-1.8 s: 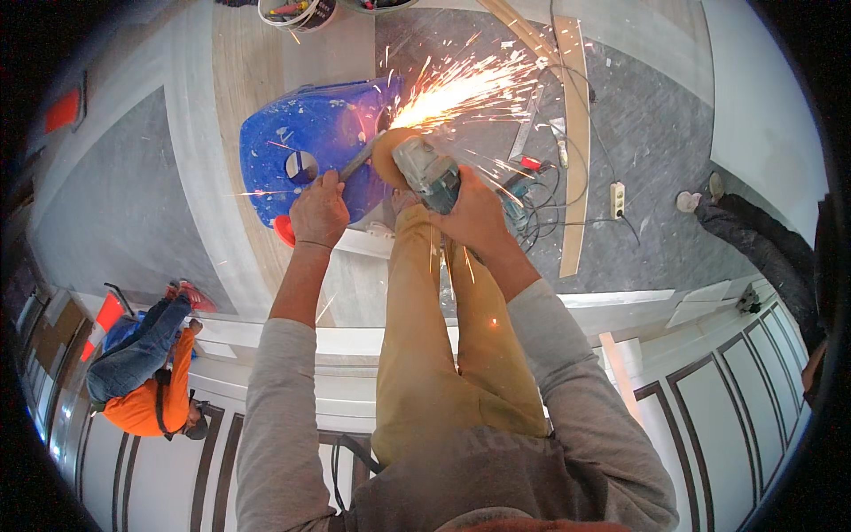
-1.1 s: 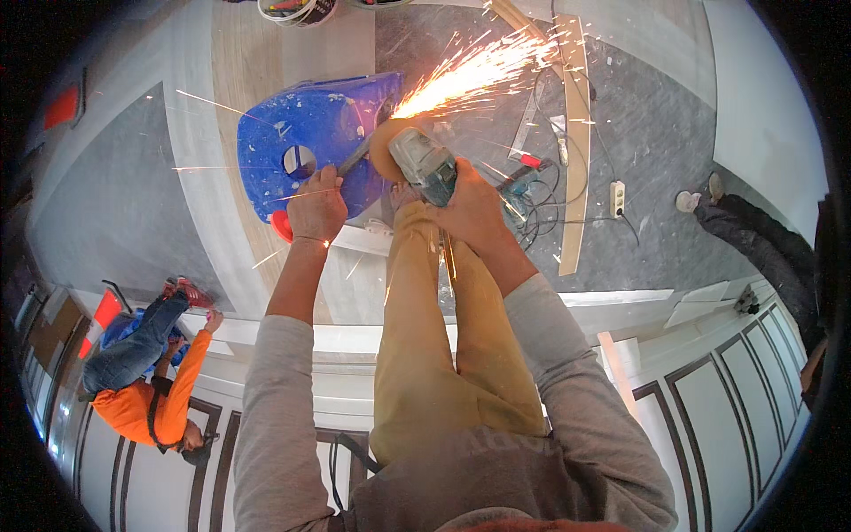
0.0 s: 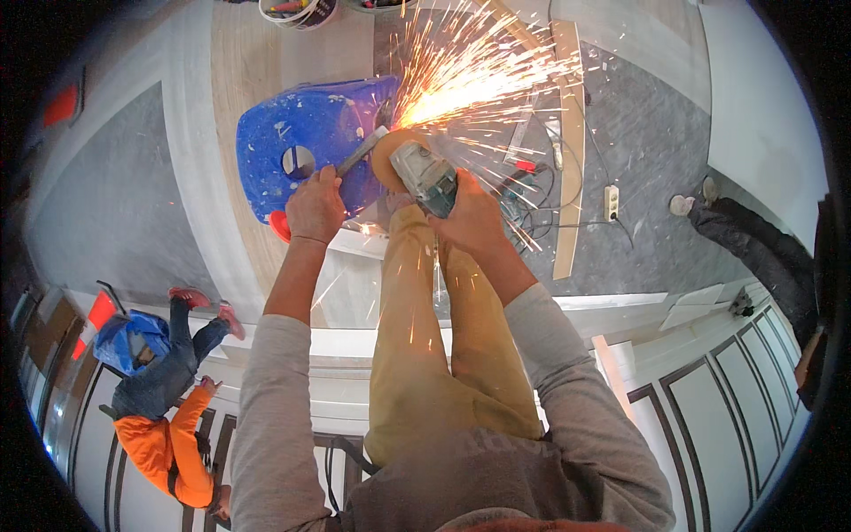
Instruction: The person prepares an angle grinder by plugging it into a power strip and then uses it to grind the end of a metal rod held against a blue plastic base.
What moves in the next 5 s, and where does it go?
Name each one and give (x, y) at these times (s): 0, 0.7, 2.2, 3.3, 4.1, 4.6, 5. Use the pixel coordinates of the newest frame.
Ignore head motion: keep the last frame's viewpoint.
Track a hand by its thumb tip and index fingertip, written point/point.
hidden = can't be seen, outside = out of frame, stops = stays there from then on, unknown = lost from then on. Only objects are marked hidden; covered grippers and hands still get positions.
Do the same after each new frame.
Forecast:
angle grinder with orange disc: (420, 173) (421, 163) (471, 175) (456, 177) (417, 156) (416, 150) (420, 144)
flat metal chisel-like rod: (359, 153) (354, 157) (331, 188) (349, 153) stops
left hand: (336, 180)/(330, 179) (336, 180)/(330, 180) (320, 203)/(322, 193) (331, 188)/(326, 179) stops
right hand: (430, 211)/(452, 177) (429, 206)/(451, 169) (467, 220)/(498, 186) (454, 224)/(484, 187) (428, 200)/(452, 164) (423, 194)/(448, 158) (426, 187)/(450, 156)

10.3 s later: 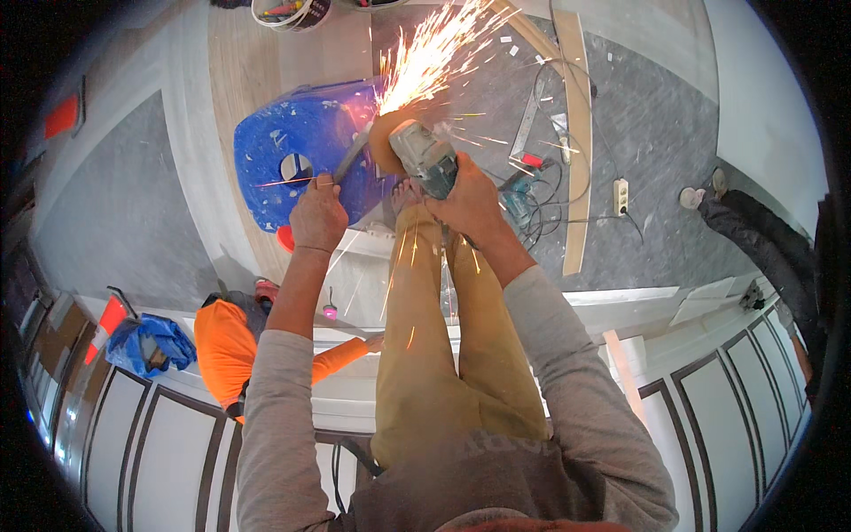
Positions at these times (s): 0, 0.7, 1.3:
angle grinder with orange disc: (419, 154) (419, 163) (455, 168)
flat metal chisel-like rod: (350, 156) (351, 154) (333, 193)
left hand: (335, 189)/(327, 187) (334, 190)/(326, 187) (318, 219)/(315, 205)
right hand: (426, 196)/(449, 159) (425, 199)/(448, 164) (454, 214)/(483, 177)

